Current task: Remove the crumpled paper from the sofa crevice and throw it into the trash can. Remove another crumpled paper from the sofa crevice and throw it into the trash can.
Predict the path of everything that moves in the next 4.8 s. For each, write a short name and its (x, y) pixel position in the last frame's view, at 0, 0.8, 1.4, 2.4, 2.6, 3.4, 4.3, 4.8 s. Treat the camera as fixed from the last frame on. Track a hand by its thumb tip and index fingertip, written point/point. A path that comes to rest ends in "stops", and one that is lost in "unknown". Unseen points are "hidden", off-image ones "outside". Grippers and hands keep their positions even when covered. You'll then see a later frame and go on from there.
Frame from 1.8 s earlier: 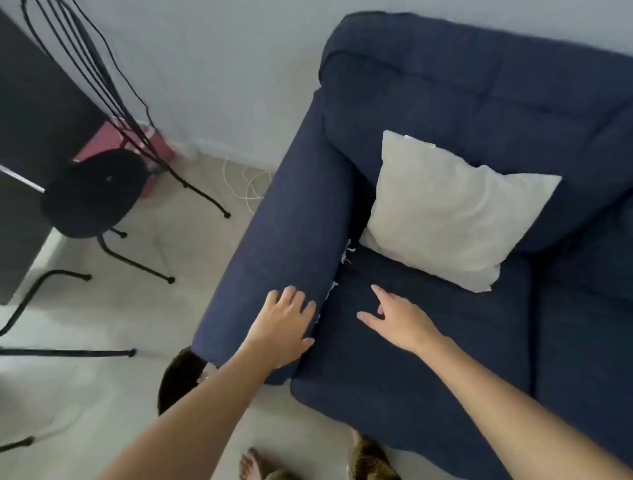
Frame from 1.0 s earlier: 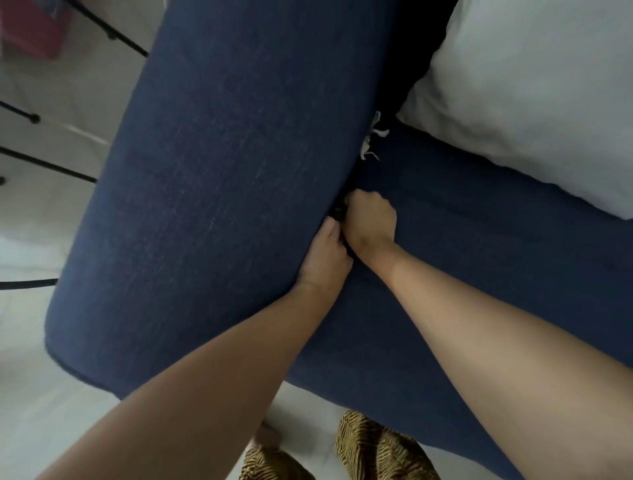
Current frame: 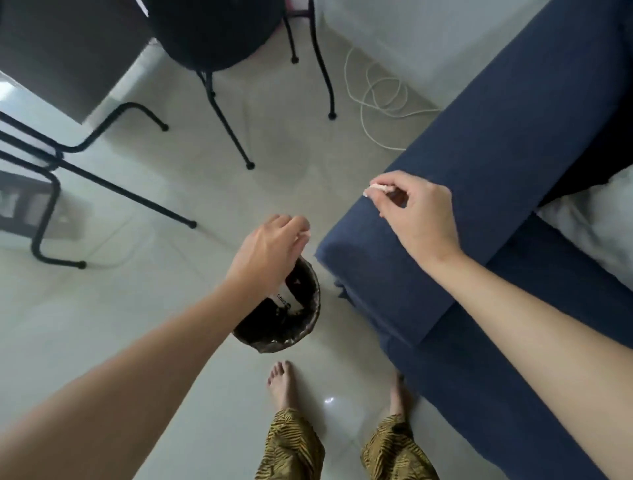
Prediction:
crumpled white paper: (379, 188) (261, 290) hidden hidden hidden hidden hidden hidden
crumpled white paper: (508, 217) (508, 217) (508, 217) (508, 217) (508, 217) hidden (271, 238) (233, 305)
left hand: (304, 235)/(301, 234) (192, 313)/(186, 285) (247, 250)/(232, 213) (523, 237)/(539, 211) (510, 231)/(530, 211) (527, 224)/(528, 219) (261, 243)/(260, 235) (225, 306)/(211, 276)
right hand: (372, 189)/(371, 190) (263, 300)/(274, 281) (291, 231)/(314, 173) (544, 225)/(546, 216) (535, 223)/(530, 216) (553, 238)/(555, 221) (414, 182)/(430, 148) (276, 250)/(291, 218)

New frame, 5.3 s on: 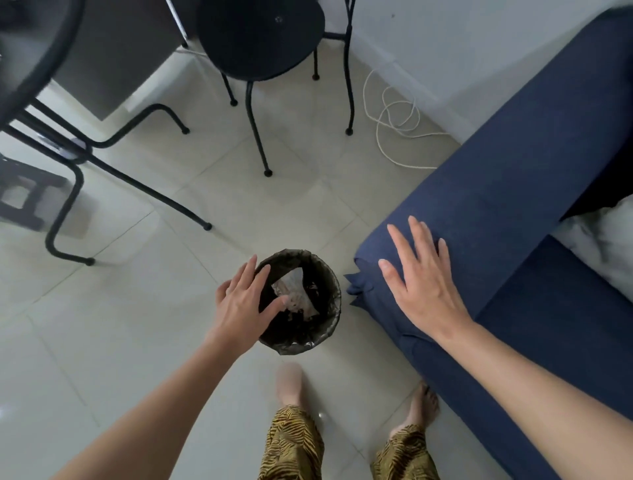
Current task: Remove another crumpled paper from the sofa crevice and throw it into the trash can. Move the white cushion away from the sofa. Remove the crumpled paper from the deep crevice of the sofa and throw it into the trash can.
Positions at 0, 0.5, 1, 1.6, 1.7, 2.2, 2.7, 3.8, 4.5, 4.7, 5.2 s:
white square cushion: (603, 238) (603, 238) outside outside outside (591, 401) (562, 400) (575, 365) stops
crumpled white paper: hidden hidden hidden hidden hidden (591, 229) (591, 229) (591, 229) (617, 237) outside (601, 174)
left hand: (286, 294)/(268, 265) (549, 243)/(523, 175) outside outside outside outside/(584, 324) (595, 334)/(532, 324) (632, 248)/(584, 223) (627, 236)/(623, 239) outside (606, 175)/(609, 177)
right hand: (386, 260)/(393, 228) (632, 273)/outside outside outside outside outside outside outside outside outside outside

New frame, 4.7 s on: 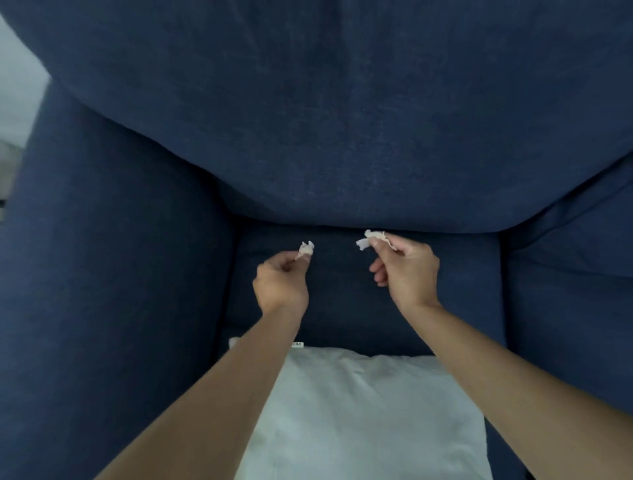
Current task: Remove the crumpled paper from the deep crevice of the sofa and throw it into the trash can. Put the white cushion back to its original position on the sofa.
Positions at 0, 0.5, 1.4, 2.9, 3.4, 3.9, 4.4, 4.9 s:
white square cushion: (366, 421) (366, 421) (366, 421) (366, 421) (366, 421) (366, 421) (350, 479) (377, 257)
crumpled white paper: (306, 248) (12, 348) outside hidden hidden hidden hidden hidden
crumpled white paper: (374, 240) (122, 290) outside hidden hidden hidden hidden hidden
left hand: (307, 246)/(306, 254) outside outside outside outside outside/(191, 418) outside/(243, 428) (346, 341)/(233, 257)
right hand: (377, 237)/(368, 241) (136, 286)/(114, 273) outside outside outside (420, 461)/(489, 396) outside/(466, 461) (533, 331)/(530, 290)

